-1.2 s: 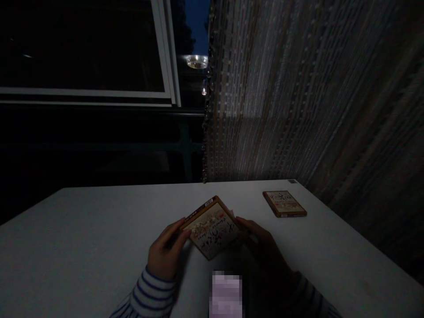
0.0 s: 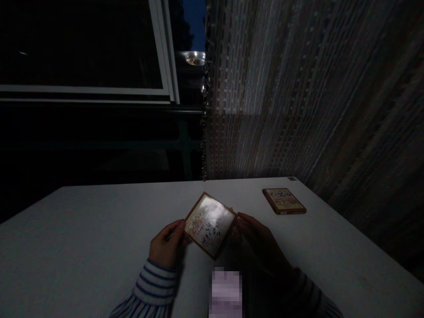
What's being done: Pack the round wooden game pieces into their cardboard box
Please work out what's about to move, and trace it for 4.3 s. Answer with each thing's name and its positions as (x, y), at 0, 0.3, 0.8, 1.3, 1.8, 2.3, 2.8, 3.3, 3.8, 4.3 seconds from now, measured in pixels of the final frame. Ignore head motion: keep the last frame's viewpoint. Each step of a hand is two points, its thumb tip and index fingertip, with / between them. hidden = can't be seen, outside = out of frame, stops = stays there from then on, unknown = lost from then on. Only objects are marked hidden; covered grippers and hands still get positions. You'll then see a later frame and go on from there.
printed cardboard Chinese chess box (lid): (210, 224) (209, 219) (213, 216) (217, 216) (213, 223) (210, 231) (209, 225) (209, 215) (215, 214) (216, 217)
left hand: (186, 223)/(184, 222) (186, 223)/(183, 222) (192, 226)/(189, 221) (196, 227)/(194, 223) (193, 226)/(191, 219) (189, 225)/(184, 214) (186, 224)/(182, 217) (190, 225)/(184, 221) (197, 229)/(189, 227) (197, 230)/(195, 225)
right hand: (242, 223)/(234, 213) (239, 226)/(232, 215) (237, 231)/(226, 216) (235, 232)/(227, 217) (237, 233)/(229, 215) (237, 235)/(229, 216) (240, 231)/(235, 214) (234, 234)/(225, 218) (233, 234)/(228, 216) (238, 230)/(235, 215)

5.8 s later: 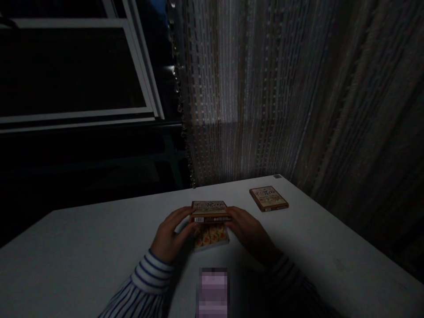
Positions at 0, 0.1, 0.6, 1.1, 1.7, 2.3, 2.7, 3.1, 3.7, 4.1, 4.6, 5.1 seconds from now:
printed cardboard Chinese chess box (lid): (211, 210) (211, 207) (202, 199) (204, 202) (204, 201) (204, 201) (205, 203) (205, 205) (205, 209) (205, 212) (206, 219) (206, 223)
left hand: (196, 225)/(195, 210) (196, 217)/(196, 206) (189, 205)/(190, 197) (191, 207)/(192, 203) (191, 207)/(193, 203) (191, 208)/(195, 205) (191, 209)/(195, 207) (191, 211)/(194, 210) (192, 215)/(195, 211) (191, 218)/(195, 215) (192, 230)/(195, 227) (192, 239)/(196, 230)
right hand: (229, 225)/(223, 211) (229, 219)/(224, 207) (218, 201)/(214, 192) (218, 203)/(213, 196) (218, 204)/(213, 194) (219, 204)/(215, 196) (220, 204)/(216, 198) (220, 205)/(217, 202) (220, 209)/(218, 207) (220, 212)/(217, 209) (223, 221)/(221, 218) (226, 229)/(222, 223)

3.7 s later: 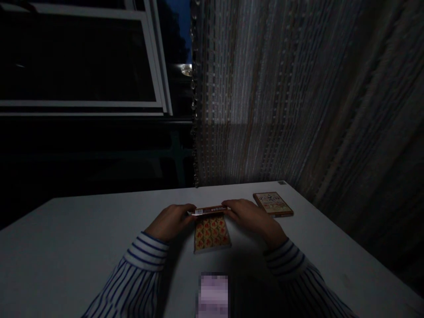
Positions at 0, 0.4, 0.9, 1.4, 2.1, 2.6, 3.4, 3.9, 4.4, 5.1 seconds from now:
printed cardboard Chinese chess box (lid): (209, 210) (209, 213) (210, 221) (210, 225) (210, 228) (210, 230) stops
left hand: (196, 216)/(198, 211) (195, 219)/(199, 215) (196, 230)/(198, 228) (194, 240)/(199, 231) (195, 249)/(198, 236) (196, 252)/(199, 241) (200, 254)/(201, 234) (200, 253)/(202, 236) (198, 253)/(201, 236) (203, 241)/(203, 235)
right hand: (226, 211)/(222, 209) (225, 214)/(222, 212) (227, 224)/(225, 221) (229, 233)/(225, 226) (232, 240)/(227, 236) (232, 243)/(227, 241) (229, 247)/(222, 236) (229, 248)/(221, 237) (227, 248)/(219, 238) (224, 248)/(220, 232)

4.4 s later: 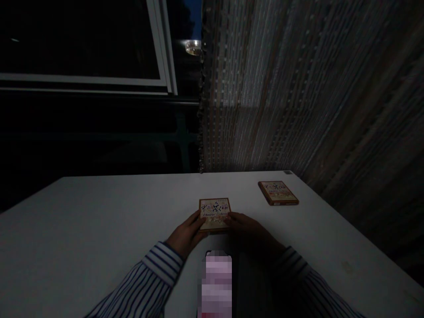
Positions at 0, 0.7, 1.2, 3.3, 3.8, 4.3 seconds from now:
left hand: (204, 233)/(206, 218) (209, 222)/(208, 218) (212, 216)/(212, 204) (197, 207)/(199, 207) (206, 210)/(201, 206) (206, 212)/(200, 206)
right hand: (232, 230)/(224, 221) (228, 230)/(225, 215) (228, 218)/(225, 210) (228, 215)/(227, 206) stops

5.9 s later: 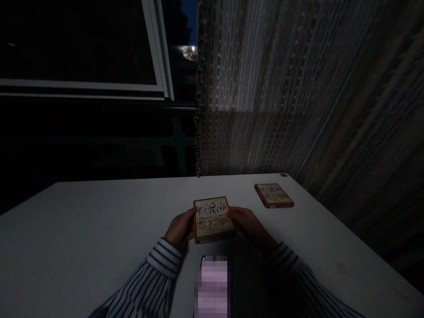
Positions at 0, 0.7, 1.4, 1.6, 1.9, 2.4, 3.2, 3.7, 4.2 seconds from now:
printed cardboard Chinese chess box (lid): (213, 218) (219, 215) (241, 214) (250, 215) (263, 219) (284, 227) (302, 232) (303, 231) (299, 231)
left hand: (199, 210)/(202, 212) (205, 215)/(207, 213) (226, 213)/(229, 212) (235, 213)/(238, 214) (246, 214)/(248, 216) (269, 221)/(263, 221) (289, 225)/(283, 228) (285, 224)/(283, 227) (286, 227)/(278, 221)
right hand: (228, 212)/(221, 211) (235, 209)/(229, 209) (259, 212)/(253, 209) (269, 214)/(262, 211) (281, 216)/(277, 213) (304, 225)/(298, 222) (322, 232)/(316, 232) (321, 230)/(314, 230) (319, 230)/(313, 231)

